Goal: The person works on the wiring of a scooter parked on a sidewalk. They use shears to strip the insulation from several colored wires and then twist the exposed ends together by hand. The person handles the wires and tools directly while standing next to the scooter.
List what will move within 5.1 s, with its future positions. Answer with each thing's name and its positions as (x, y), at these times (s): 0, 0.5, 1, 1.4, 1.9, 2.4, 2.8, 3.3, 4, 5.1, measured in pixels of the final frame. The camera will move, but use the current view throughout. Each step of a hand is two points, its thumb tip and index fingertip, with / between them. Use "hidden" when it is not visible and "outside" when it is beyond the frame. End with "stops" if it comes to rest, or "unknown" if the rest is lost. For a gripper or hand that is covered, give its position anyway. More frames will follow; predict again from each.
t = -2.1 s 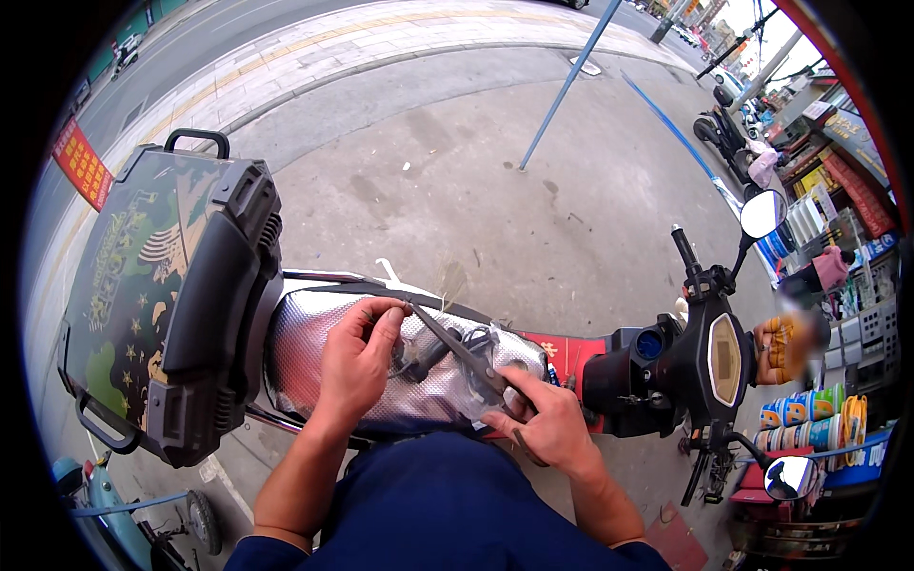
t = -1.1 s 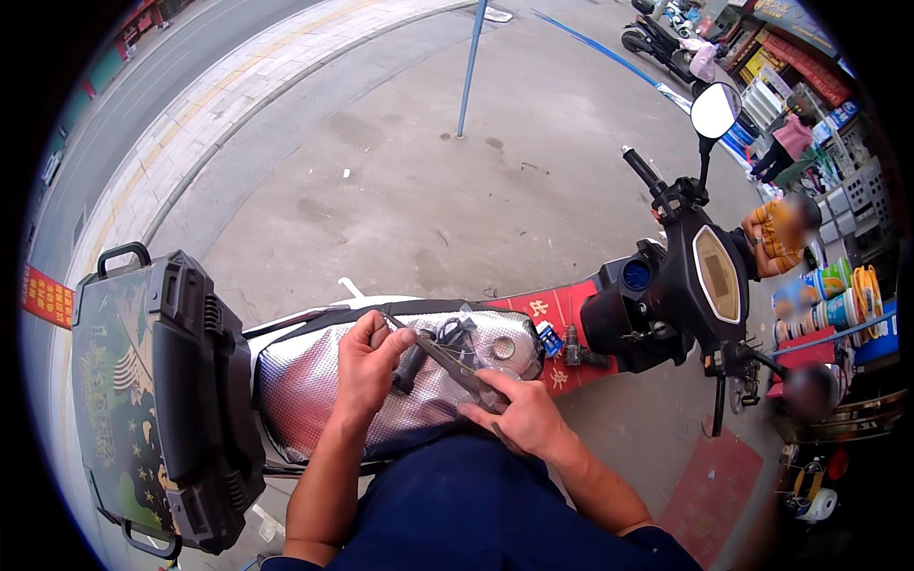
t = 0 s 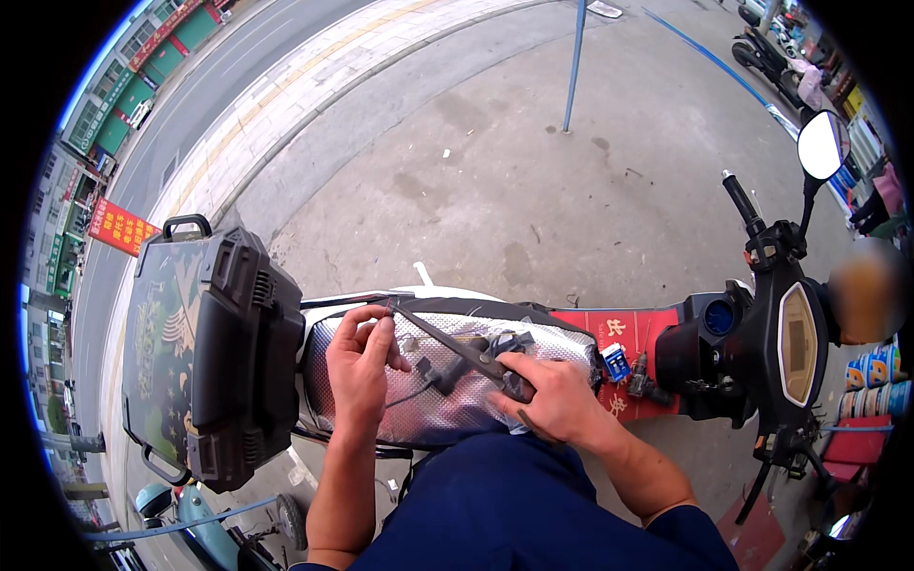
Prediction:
large metal shears: (493, 371) (495, 371) (514, 359) (569, 296) (500, 342) (495, 350) (499, 353) (523, 311) (412, 370) hidden
bunch of thin colored wires: (393, 310) (400, 310) (436, 296) (420, 272) (405, 284) (402, 291) (414, 286) (355, 333) (348, 384) hidden
clear plastic bag: (507, 357) (507, 357) (507, 357) (507, 357) (507, 357) (507, 357) (507, 357) (507, 357) (507, 357) (470, 361)
black throttle grip with red switch and cable: (507, 351) (507, 351) (507, 351) (507, 351) (507, 351) (507, 351) (507, 351) (507, 351) (507, 351) (436, 343)
left hand: (388, 321)/(392, 313) (396, 319)/(399, 313) (460, 307)/(418, 325) (421, 282)/(427, 277) (401, 289)/(403, 286) (398, 294)/(405, 292) (452, 302)/(407, 320) (350, 344)/(354, 340) (363, 404)/(362, 392) (403, 308)/(403, 295)
right hand: (495, 398)/(504, 359) (497, 401)/(508, 363) (505, 387)/(515, 355) (550, 319)/(552, 316) (499, 377)/(509, 341) (496, 375)/(505, 344) (496, 378)/(505, 351) (510, 330)/(513, 327) (454, 381)/(452, 366) (590, 345)/(575, 343)

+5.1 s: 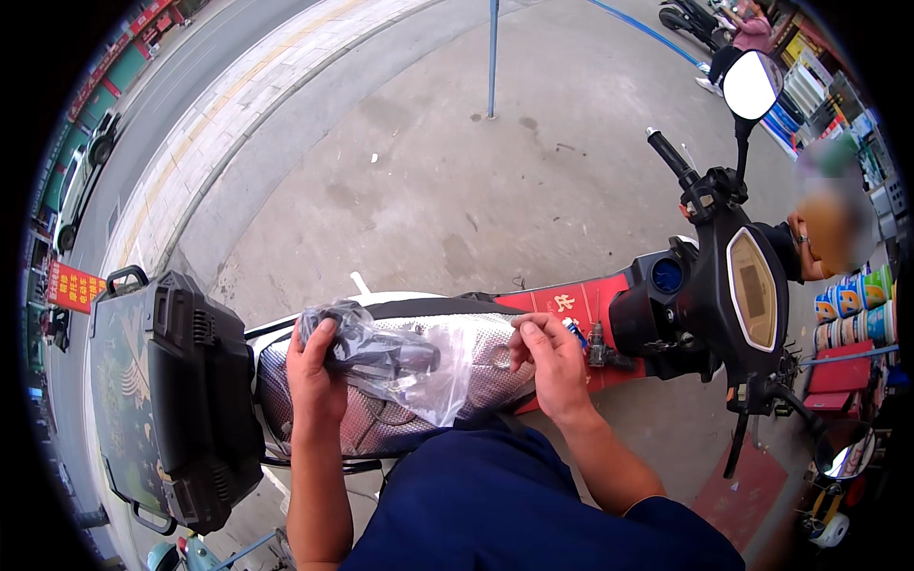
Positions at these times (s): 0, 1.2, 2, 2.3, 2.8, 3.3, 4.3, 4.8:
clear plastic bag: (407, 364) (486, 415) (464, 409) (468, 393) (491, 381) (469, 378) (394, 250) (502, 239)
black throttle grip with red switch and cable: (374, 351) hidden (462, 397) (466, 395) (484, 373) (455, 376) (583, 362) (485, 338)
white plastic wire connector: hidden hidden hidden hidden hidden hidden (598, 410) (488, 412)
left hand: (331, 324)/(330, 311) (467, 383)/(471, 389) (449, 398)/(457, 412) (449, 410)/(439, 421) (451, 379)/(439, 366) (414, 356)/(422, 354) (301, 227)/(303, 237) (472, 333)/(469, 299)
right hand: (525, 328)/(510, 329) (468, 400)/(470, 386) (469, 404)/(469, 422) (499, 392)/(503, 387) (493, 394)/(488, 351) (477, 422)/(479, 389) (602, 394)/(593, 376) (501, 373)/(469, 372)

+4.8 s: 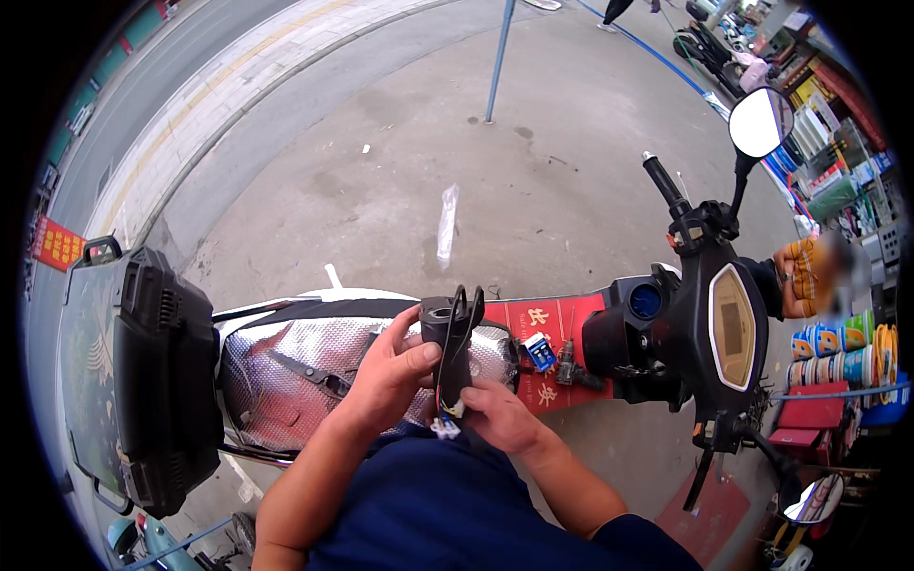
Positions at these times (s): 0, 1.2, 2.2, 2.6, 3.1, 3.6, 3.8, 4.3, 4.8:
black throttle grip with red switch and cable: (450, 350) (414, 388) (428, 407) (427, 416) (440, 411) (430, 383) (436, 385) (417, 382) (382, 405)
white plastic wire connector: (446, 427) (648, 314) (391, 346) (404, 354) (437, 344) (354, 338) (353, 399) (316, 442) (320, 445)
left hand: (435, 345)/(438, 307) (423, 385)/(408, 341) (411, 382)/(422, 371) (418, 393)/(427, 386) (406, 369)/(424, 378) (376, 379)/(362, 349) (355, 412)/(331, 370) (295, 399)/(315, 400) (307, 408)/(327, 405)
right hand: (462, 388)/(430, 383) (651, 316)/(636, 323) (428, 401)/(418, 393) (445, 377)/(436, 344) (437, 359)/(437, 334) (424, 421)/(412, 381) (414, 445)/(407, 433) (370, 435)/(357, 425) (356, 415)/(357, 378)

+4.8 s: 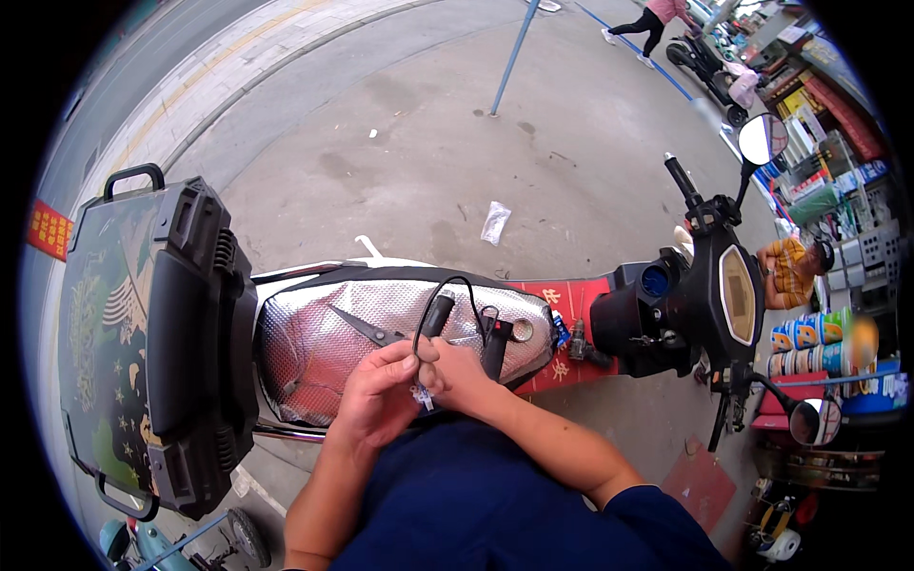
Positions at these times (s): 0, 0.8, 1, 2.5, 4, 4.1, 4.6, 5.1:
large metal shears: (386, 338) (599, 417) (604, 412) (638, 441) (659, 378) (648, 375) (612, 362) (607, 361)
black throttle grip with red switch and cable: (494, 345) (527, 338) (530, 336) (541, 380) (549, 359) (547, 354) (537, 338) (544, 330)
white plastic wire connector: (423, 397) hidden hidden (513, 384) (549, 434) (536, 443) (535, 483) (565, 470)
left hand: (409, 358)/(430, 354) (561, 375)/(568, 376) (562, 369)/(566, 372) (549, 360)/(557, 355) (527, 405)/(525, 402) (522, 407)/(522, 405) (536, 425)/(525, 423) (563, 414)/(557, 412)
right hand: (415, 381)/(415, 342) (557, 465)/(604, 432) (564, 457)/(606, 420) (593, 459)/(614, 438) (589, 405)/(585, 400) (577, 409)/(573, 402) (559, 436)/(552, 427) (580, 414)/(567, 411)

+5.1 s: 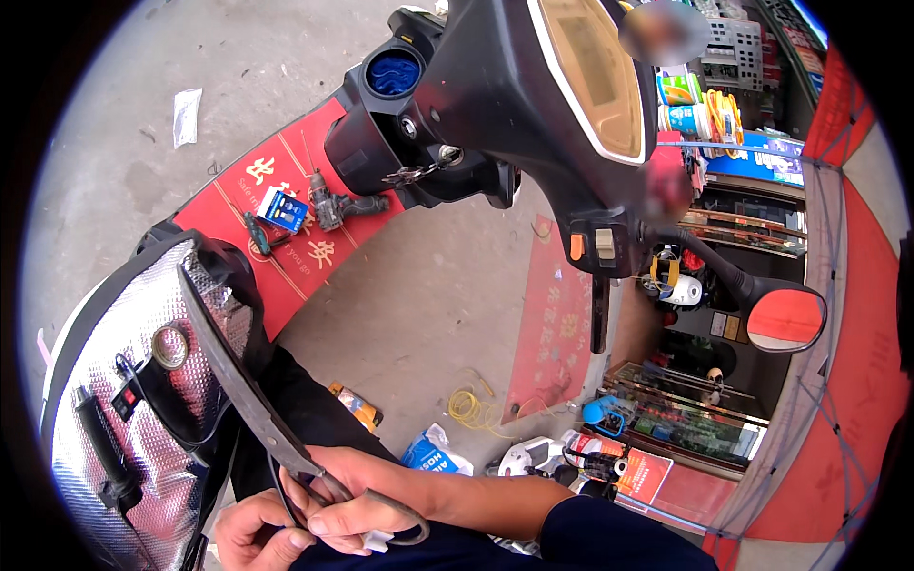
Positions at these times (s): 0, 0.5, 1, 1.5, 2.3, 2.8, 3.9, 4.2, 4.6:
large metal shears: (278, 435) (325, 394) (452, 362) hidden (528, 329) outside (212, 471) (196, 421) (223, 470)
black throttle grip with red switch and cable: (161, 400) (162, 413) outside hidden (177, 570) outside outside (177, 487) (171, 556)
white plastic wire connector: (377, 540) (394, 517) (454, 402) (304, 506) hidden hidden hidden hidden hidden
short black cable sleeve: hidden hidden hidden hidden hidden hidden (180, 566) hidden (528, 533)
left hand: (297, 533)/(285, 538) (319, 550)/(306, 554) outside outside/(183, 566) unknown
right hand: (320, 526)/(302, 502) (337, 491)/(335, 473) (379, 415)/(386, 427) unknown

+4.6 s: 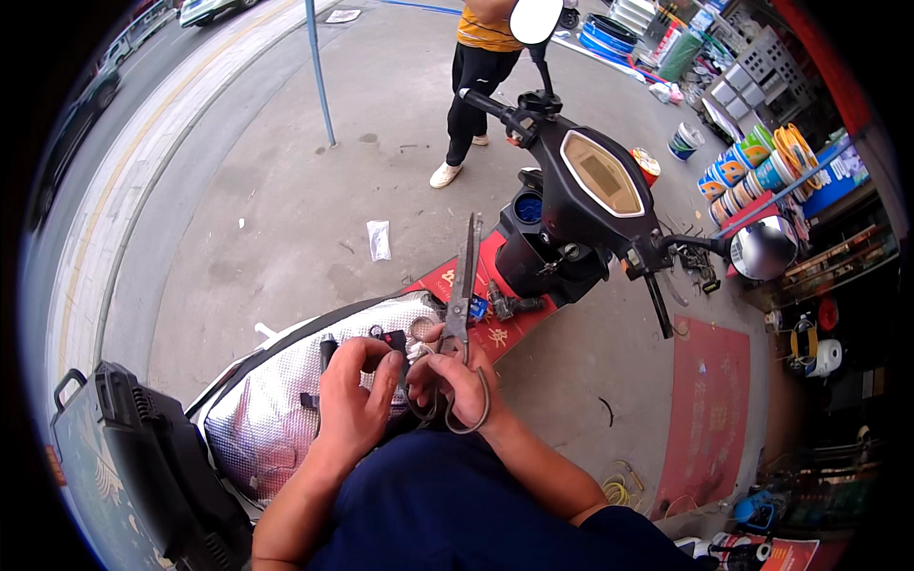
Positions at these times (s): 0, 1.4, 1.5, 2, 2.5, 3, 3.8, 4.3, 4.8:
large metal shears: (457, 321) (473, 254) (488, 262) (487, 292) (418, 318) (490, 338) (505, 406) (499, 453) (426, 365)
black throttle grip with red switch and cable: (396, 357) (391, 385) (385, 380) (380, 400) (362, 371) (393, 377) (408, 349) (395, 357) (369, 368)
white plastic wire connector: (417, 350) (462, 298) (480, 302) hidden hidden hidden (511, 358) hidden hidden
left hand: (395, 361)/(387, 354) (384, 350)/(393, 349) (341, 342)/(355, 342) (361, 378)/(374, 386) (395, 405)/(396, 396) (371, 352)/(386, 365) (484, 365)/(481, 370) (467, 395)/(466, 400) (306, 363)/(322, 363)
right hand: (435, 355)/(429, 340) (425, 324)/(436, 279) (439, 320)/(452, 281) (443, 365)/(454, 305) (398, 378)/(398, 324) (482, 366)/(482, 335) (500, 430)/(495, 423) (512, 437)/(492, 449) (431, 413)/(435, 361)

